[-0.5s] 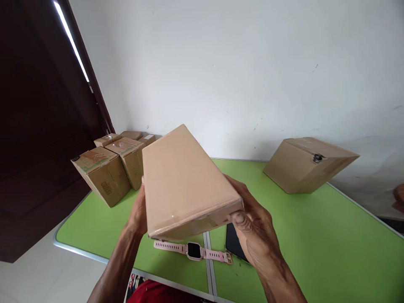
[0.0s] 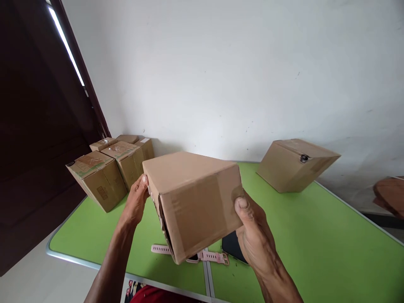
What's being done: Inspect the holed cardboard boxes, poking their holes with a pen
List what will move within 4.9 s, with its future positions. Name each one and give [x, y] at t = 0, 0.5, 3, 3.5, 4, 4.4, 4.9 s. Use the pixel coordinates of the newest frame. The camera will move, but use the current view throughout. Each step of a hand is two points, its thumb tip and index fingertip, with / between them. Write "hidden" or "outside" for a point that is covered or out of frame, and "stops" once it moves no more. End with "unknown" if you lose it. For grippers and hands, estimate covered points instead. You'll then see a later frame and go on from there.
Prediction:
plain cardboard box with torn corner hole: [193, 202] [201, 177] [198, 232] [201, 234] [191, 220] [180, 212] [179, 225]
right hand: [235, 196]/[215, 183] [252, 197]/[228, 196] unknown

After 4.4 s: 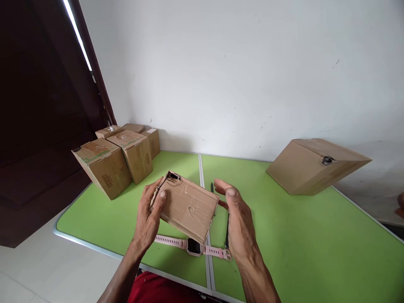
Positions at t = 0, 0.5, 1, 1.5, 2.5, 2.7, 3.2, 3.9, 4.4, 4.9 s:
plain cardboard box with torn corner hole: [186, 207] [186, 220] [190, 224] [193, 224] [198, 215] [200, 212] [202, 204] [184, 186] [194, 194] [200, 203]
black and clear pen: [212, 188] [212, 188] [212, 188] [212, 188] [212, 188] [212, 188] [212, 188] [212, 188] [227, 190] [265, 197]
left hand: [164, 190]/[166, 180] [174, 190]/[173, 190] [184, 199]/[182, 194] [189, 204]/[187, 182] [200, 216]/[191, 175] [200, 211]/[187, 172] [201, 207]/[193, 168] [172, 185]/[171, 160] [182, 192]/[176, 163] [189, 203]/[184, 169]
right hand: [228, 187]/[212, 180] [200, 197]/[197, 200] [196, 197]/[198, 201] [200, 201]/[204, 194] [202, 191]/[194, 196] [203, 188]/[195, 189] [204, 180]/[196, 179] [227, 212]/[212, 208] [219, 197]/[218, 196] [235, 186]/[228, 182]

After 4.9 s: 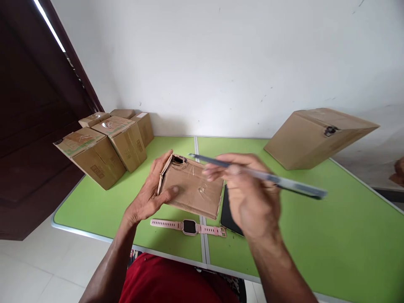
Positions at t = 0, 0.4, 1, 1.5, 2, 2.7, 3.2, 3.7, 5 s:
plain cardboard box with torn corner hole: [191, 187] [185, 191] [186, 191] [189, 189] [189, 188] [185, 183] [182, 181] [182, 184] [167, 191]
black and clear pen: [259, 175] [223, 180] [228, 182] [246, 184] [278, 180] [222, 184] [211, 184] hidden hidden
left hand: [179, 188]/[174, 152] [179, 191]/[175, 153] [180, 193]/[175, 154] [178, 191]/[172, 154] [176, 189]/[168, 154] [172, 185]/[163, 154] [170, 183]/[160, 153] [169, 185]/[160, 154] [175, 199]/[170, 158]
right hand: [226, 166]/[219, 161] [194, 173]/[192, 172] [198, 173]/[196, 175] [214, 172]/[212, 176] [244, 159]/[243, 152] [214, 185]/[206, 181] [223, 199]/[245, 202] unknown

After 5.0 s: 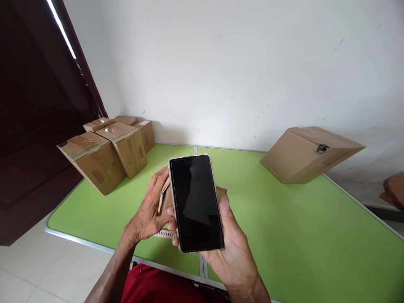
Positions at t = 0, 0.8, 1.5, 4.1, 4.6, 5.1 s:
plain cardboard box with torn corner hole: [169, 199] [191, 200] [189, 198] [360, 181] hidden hidden
smartphone: [196, 203] [257, 222] [251, 233] [244, 215] stops
left hand: [177, 207]/[173, 166] [177, 202]/[170, 166] [177, 199]/[169, 164] [301, 214]/[285, 184] [103, 170]/[98, 162] [61, 166]/[88, 169]
right hand: [223, 191]/[180, 196] [287, 218]/[232, 208] [252, 224]/[244, 227] [356, 206]/[378, 201] [199, 187]/[195, 187] [123, 199]/[130, 182]

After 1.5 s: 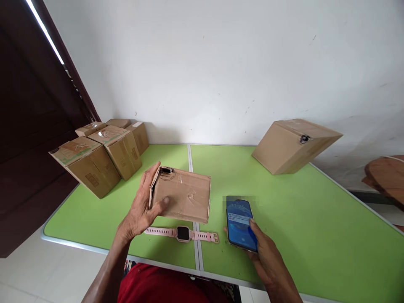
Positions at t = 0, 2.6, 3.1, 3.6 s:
plain cardboard box with torn corner hole: [181, 194] [340, 168] hidden hidden
smartphone: [241, 224] [233, 207] stops
left hand: [169, 196]/[160, 163] [285, 202]/[272, 176] [96, 173]/[91, 165] [54, 173]/[83, 174]
right hand: [243, 216]/[237, 219] [337, 191]/[357, 185] [192, 184]/[189, 185] [118, 201]/[126, 184]

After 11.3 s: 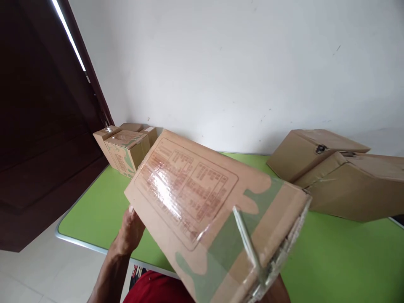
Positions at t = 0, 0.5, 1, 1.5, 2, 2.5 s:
green-printed coconut milk box: [211, 215] [192, 214] [179, 199] [201, 184] [206, 184] [202, 182]

